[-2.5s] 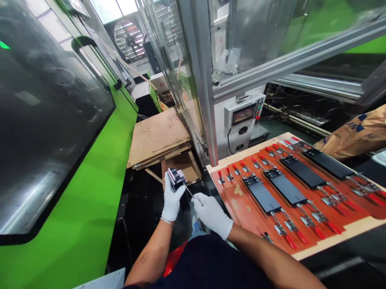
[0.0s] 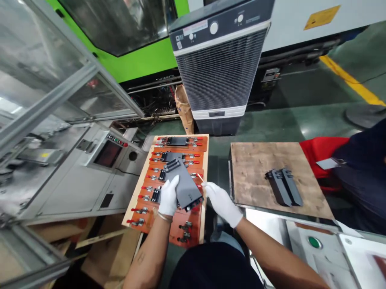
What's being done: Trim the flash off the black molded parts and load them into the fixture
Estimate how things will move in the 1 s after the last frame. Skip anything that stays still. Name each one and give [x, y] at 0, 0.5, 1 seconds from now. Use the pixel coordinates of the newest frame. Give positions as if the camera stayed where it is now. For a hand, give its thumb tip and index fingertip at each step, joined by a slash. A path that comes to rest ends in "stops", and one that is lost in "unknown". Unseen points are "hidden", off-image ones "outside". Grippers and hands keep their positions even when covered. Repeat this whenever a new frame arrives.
black molded plastic part: [183, 184] [167, 183] [163, 186]
small trimming knife: [201, 179] [197, 193] [194, 201]
left hand: [178, 176]/[179, 176] [160, 177]/[162, 174] [154, 178]/[156, 177]
right hand: [205, 188]/[197, 189] [207, 204]/[199, 196] [201, 205]/[194, 203]

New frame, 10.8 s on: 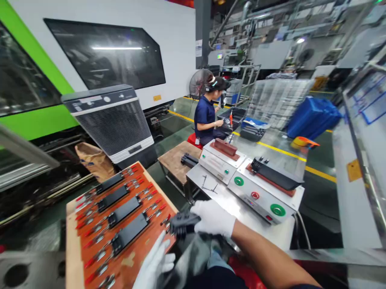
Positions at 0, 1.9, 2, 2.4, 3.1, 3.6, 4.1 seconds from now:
black molded plastic part: [184, 224] [225, 141] stops
thin metal gauge strip: [209, 189] [209, 189] [209, 189] [208, 193] [208, 183] [226, 130] [219, 126]
right hand: [194, 230]/[195, 221] [223, 177]/[221, 178] [219, 184]/[217, 186] [216, 197]/[211, 199] [206, 193]/[208, 195] [222, 133]/[219, 137] [218, 132]/[216, 134]

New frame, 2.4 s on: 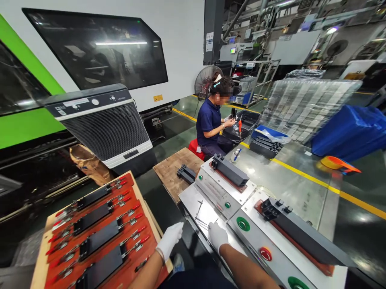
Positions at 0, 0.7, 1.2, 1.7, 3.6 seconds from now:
thin metal gauge strip: [203, 223] [200, 221] [230, 149] [221, 140] [203, 221]
left hand: [186, 223]/[184, 230] [199, 236]/[196, 254] [174, 234]/[175, 247] [167, 241]/[168, 246] [169, 250]/[170, 257]
right hand: [211, 232]/[206, 232] [195, 238]/[198, 241] [224, 153]/[220, 156] [220, 148]/[218, 151] [208, 220]/[209, 226]

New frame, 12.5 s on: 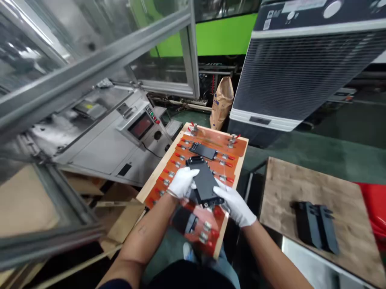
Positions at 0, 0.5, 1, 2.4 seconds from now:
black molded plastic part: [204, 181] outside outside outside
left hand: [200, 170]/[198, 173] outside/[149, 288] unknown

